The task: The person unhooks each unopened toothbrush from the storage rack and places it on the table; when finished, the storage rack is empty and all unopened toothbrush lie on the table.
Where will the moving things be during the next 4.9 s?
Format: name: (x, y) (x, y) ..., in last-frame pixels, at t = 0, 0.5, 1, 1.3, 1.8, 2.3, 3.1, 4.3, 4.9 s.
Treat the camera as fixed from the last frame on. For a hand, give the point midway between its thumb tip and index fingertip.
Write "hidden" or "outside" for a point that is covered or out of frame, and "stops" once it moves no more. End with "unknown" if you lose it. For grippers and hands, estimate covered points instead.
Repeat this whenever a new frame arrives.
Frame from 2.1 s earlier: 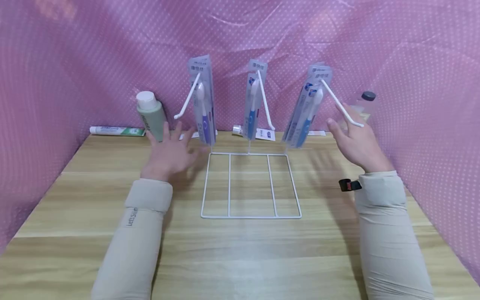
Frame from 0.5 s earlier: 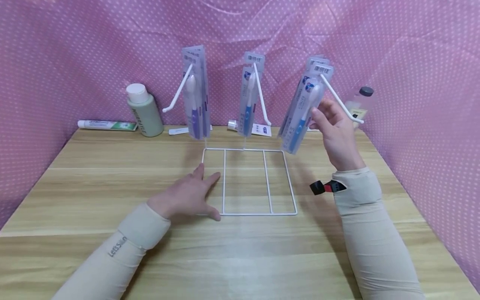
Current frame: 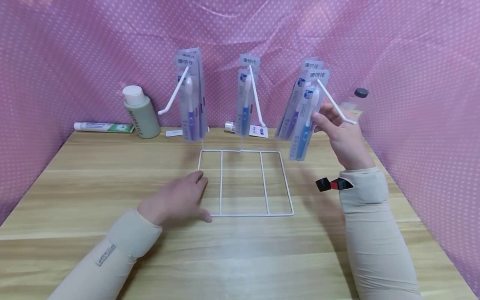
packaged blue toothbrush: (308, 116) (308, 119) (315, 128) (326, 138) (350, 147) (335, 137) (311, 171) stops
right hand: (308, 113) (310, 118) (319, 128) (329, 139) (353, 144) (339, 121) (309, 157) (303, 107) (302, 102)

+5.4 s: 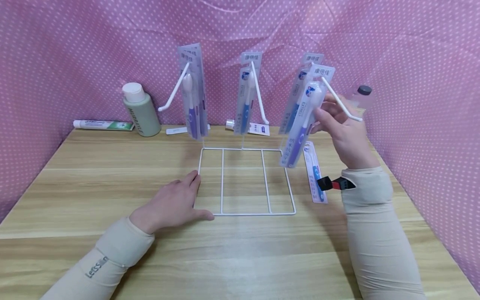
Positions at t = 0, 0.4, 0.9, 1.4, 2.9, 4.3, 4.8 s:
packaged purple toothbrush: (307, 117) (319, 132) (335, 149) (345, 155) (339, 158) (327, 172) (326, 173)
right hand: (310, 105) (323, 123) (339, 138) (352, 146) (338, 137) (324, 156) (326, 140)

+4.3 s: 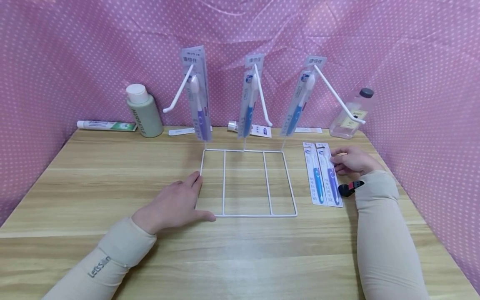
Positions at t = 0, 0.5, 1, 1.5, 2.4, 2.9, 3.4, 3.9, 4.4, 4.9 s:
packaged blue toothbrush: (303, 97) (303, 97) (303, 97) (303, 97) (302, 106) (317, 122) (312, 123) (317, 129) (330, 137) (344, 147)
right hand: (325, 158) (328, 142) (316, 110) (309, 106) (307, 104) (317, 113) (317, 119) (316, 126) (328, 133) (346, 138)

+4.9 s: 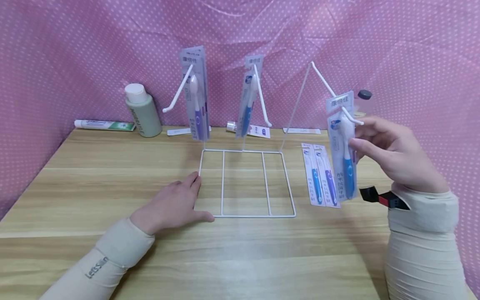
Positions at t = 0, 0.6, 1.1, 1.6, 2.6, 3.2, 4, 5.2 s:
packaged blue toothbrush: (343, 148) (374, 141) (349, 160) (343, 172) (340, 176) stops
packaged blue toothbrush: (248, 97) (248, 97) (248, 97) (248, 97) (248, 97) (248, 97) (248, 97) (239, 115)
right hand: (345, 139) (374, 129) (345, 141) (337, 157) (337, 160) (283, 142) (274, 86) (247, 96)

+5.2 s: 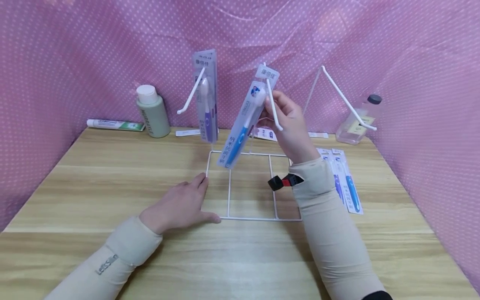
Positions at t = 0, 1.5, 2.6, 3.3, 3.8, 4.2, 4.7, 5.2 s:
packaged blue toothbrush: (248, 118) (307, 186) (365, 181) (363, 183) (361, 184) (361, 184) (351, 173) (351, 173)
right hand: (257, 99) (308, 166) (360, 159) (358, 163) (356, 167) (356, 164) (302, 170) (282, 201)

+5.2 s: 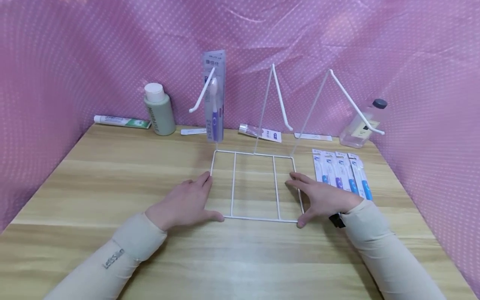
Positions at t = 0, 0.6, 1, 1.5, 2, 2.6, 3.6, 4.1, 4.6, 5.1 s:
packaged purple toothbrush: (215, 100) (215, 100) (215, 100) (215, 100) (214, 101) (218, 108) (214, 144) (185, 142) (169, 130) (182, 149)
left hand: (215, 196) (215, 193) (204, 116) (193, 68) (203, 74) (206, 77) (211, 109) (173, 104) (159, 88) (177, 109)

